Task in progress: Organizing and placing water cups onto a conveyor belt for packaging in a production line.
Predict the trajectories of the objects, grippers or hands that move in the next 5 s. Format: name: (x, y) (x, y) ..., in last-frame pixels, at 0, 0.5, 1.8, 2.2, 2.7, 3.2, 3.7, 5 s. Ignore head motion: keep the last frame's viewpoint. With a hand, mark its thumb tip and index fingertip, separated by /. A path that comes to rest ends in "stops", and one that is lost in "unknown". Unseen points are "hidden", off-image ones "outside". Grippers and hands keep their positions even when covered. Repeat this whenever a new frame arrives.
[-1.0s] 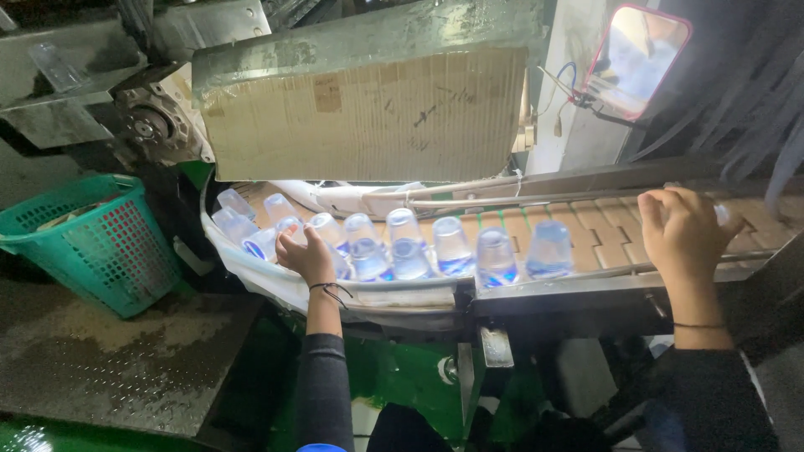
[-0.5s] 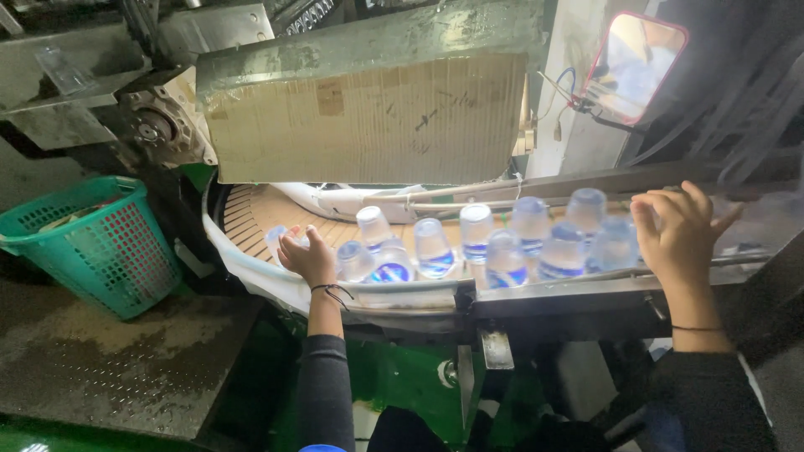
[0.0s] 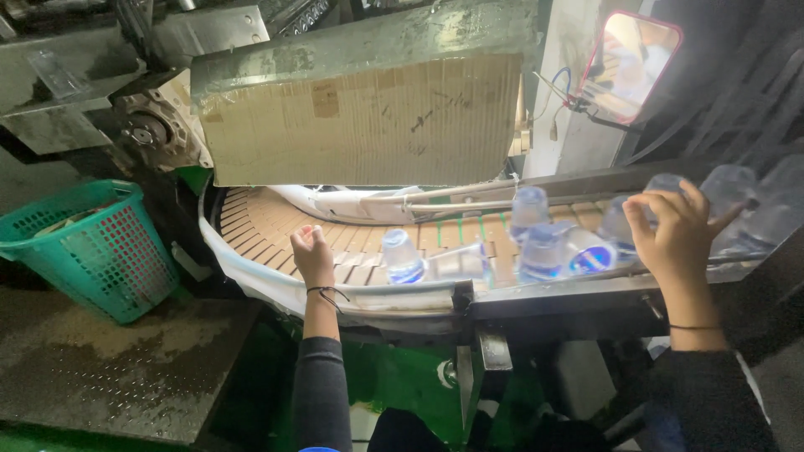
clear water cup with blue lid: (401, 256) (594, 239) (616, 229) (721, 216) hidden hidden hidden hidden
clear water cup with blue lid: hidden hidden hidden hidden (268, 248) (268, 248) (596, 241) hidden
left hand: (315, 230)/(312, 228) (313, 230)/(310, 229) (300, 236)/(294, 235) (302, 237)/(294, 235) (304, 235)/(296, 236) (319, 232)/(316, 227) (314, 231)/(312, 228) (302, 234)/(295, 235)
right hand: (626, 201)/(631, 211) (586, 244)/(604, 206) (608, 223)/(629, 189) (644, 201)/(639, 192) (590, 241)/(604, 205) (617, 212)/(635, 200) (596, 224)/(616, 205) (607, 224)/(614, 219)

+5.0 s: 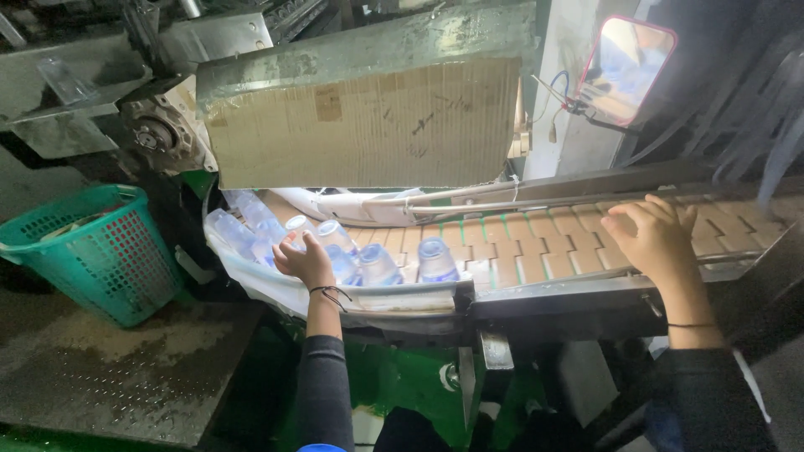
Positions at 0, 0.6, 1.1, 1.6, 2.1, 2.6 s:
clear water cup with blue lid: hidden hidden (336, 262) (336, 262) (606, 232) (611, 236)
left hand: (305, 236)/(298, 236) (307, 236)/(298, 237) (314, 234)/(301, 235) (321, 231)/(321, 231) (319, 231)/(321, 232) (314, 235)/(310, 233)
right hand: (605, 224)/(613, 219) (635, 204)/(631, 210) (633, 205)/(633, 208) (592, 243)/(609, 208) (597, 229)/(616, 192) (599, 230)/(619, 197)

